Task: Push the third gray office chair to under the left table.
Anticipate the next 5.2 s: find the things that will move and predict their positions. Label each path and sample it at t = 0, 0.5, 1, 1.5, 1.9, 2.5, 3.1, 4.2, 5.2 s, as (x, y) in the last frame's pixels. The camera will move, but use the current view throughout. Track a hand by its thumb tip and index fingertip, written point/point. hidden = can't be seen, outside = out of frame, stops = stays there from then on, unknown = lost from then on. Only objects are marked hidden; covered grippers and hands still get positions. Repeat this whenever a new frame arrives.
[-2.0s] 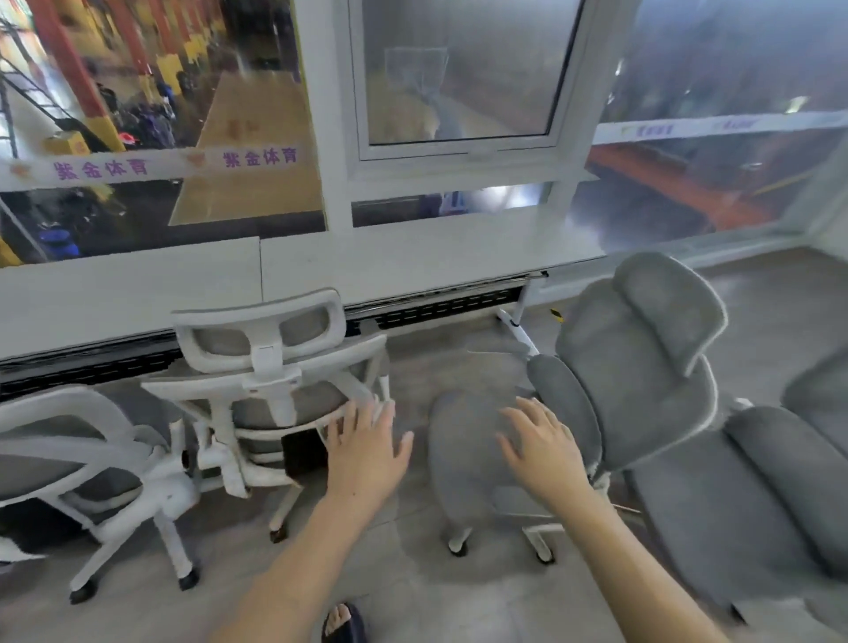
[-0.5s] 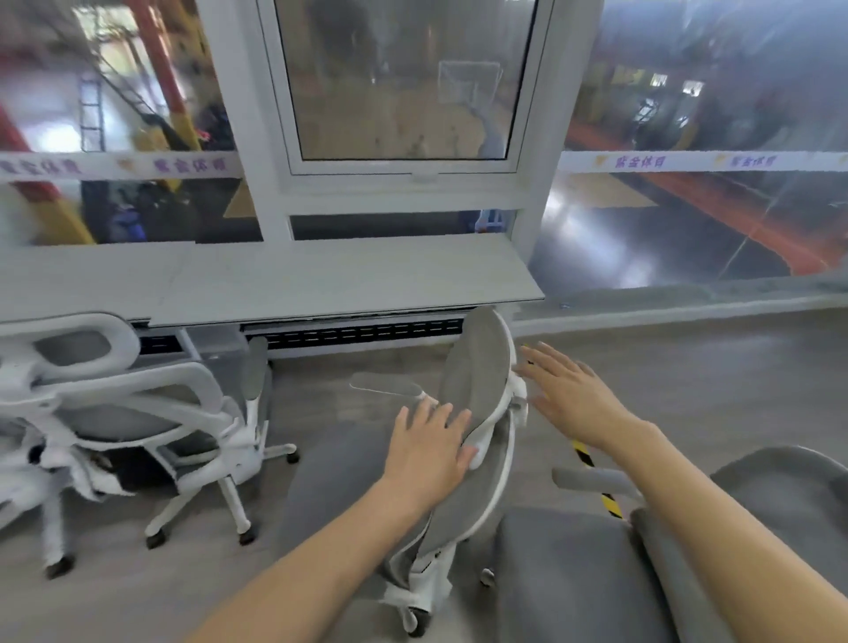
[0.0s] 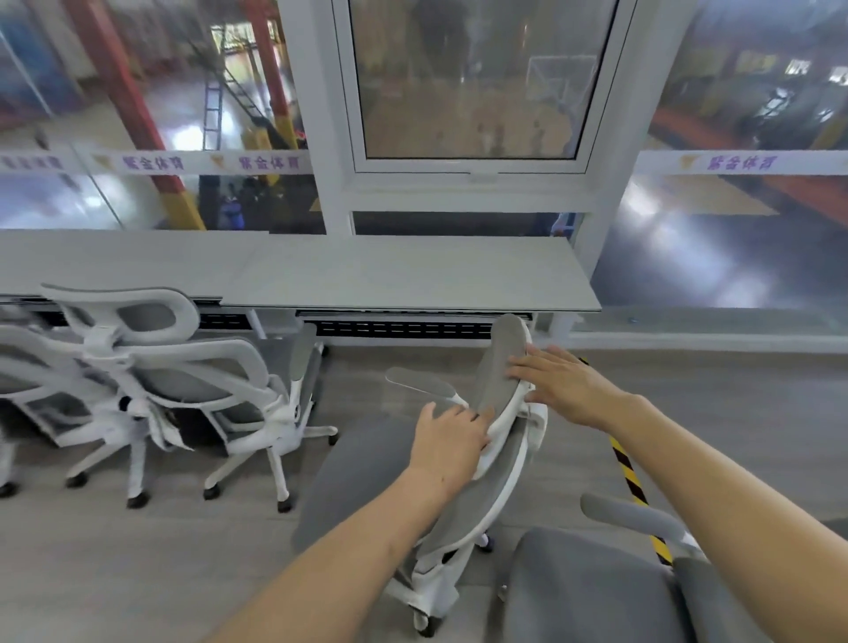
gray office chair with white frame: (431, 484) (415, 510) (400, 514) (398, 514) (401, 511) (398, 487) (406, 434) (404, 397) (404, 394)
left hand: (477, 451)/(481, 422) (387, 472)/(422, 435) (320, 466)/(318, 428) (305, 469)/(272, 421) (332, 486)/(271, 438) (351, 454)/(290, 414) (353, 385)/(304, 355) (359, 338)/(314, 316) (359, 336)/(314, 313)
right hand: (526, 395)/(508, 368) (470, 447)/(471, 423) (379, 478)/(377, 451) (416, 483)/(443, 430) (421, 503)/(483, 454) (429, 458)/(483, 413) (418, 391)/(467, 363) (417, 341)/(456, 318) (416, 338)/(456, 315)

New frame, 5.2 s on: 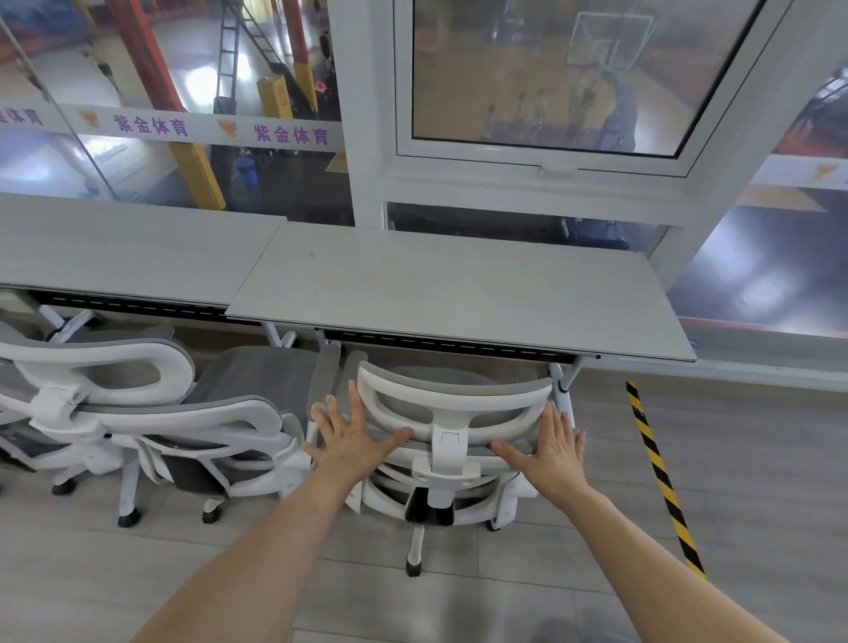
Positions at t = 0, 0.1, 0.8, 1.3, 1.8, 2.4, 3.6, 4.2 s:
left hand: (414, 429)/(351, 382) (413, 427)/(350, 381) (400, 490)/(385, 448) outside unknown
right hand: (497, 439)/(546, 398) (496, 439)/(546, 398) (531, 512)/(537, 489) outside unknown

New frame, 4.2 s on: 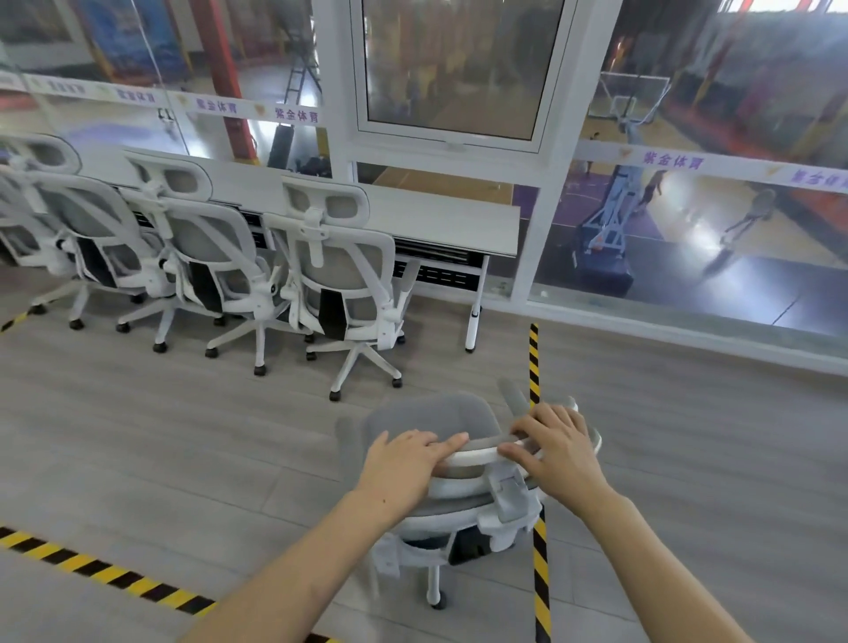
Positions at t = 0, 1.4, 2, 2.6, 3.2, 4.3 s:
gray office chair with white frame: (457, 491) (447, 449) (485, 374) (494, 319) (488, 278) (486, 258)
left hand: (422, 459)/(464, 425) (415, 428)/(365, 386) (458, 353)/(407, 336) (470, 305)/(429, 283) (468, 273)/(437, 253) (464, 248)/(439, 233)
right hand: (503, 443)/(514, 437) (495, 438)/(546, 404) (523, 366)/(563, 340) (526, 314)/(558, 296) (519, 277)/(548, 264) (512, 252)/(539, 243)

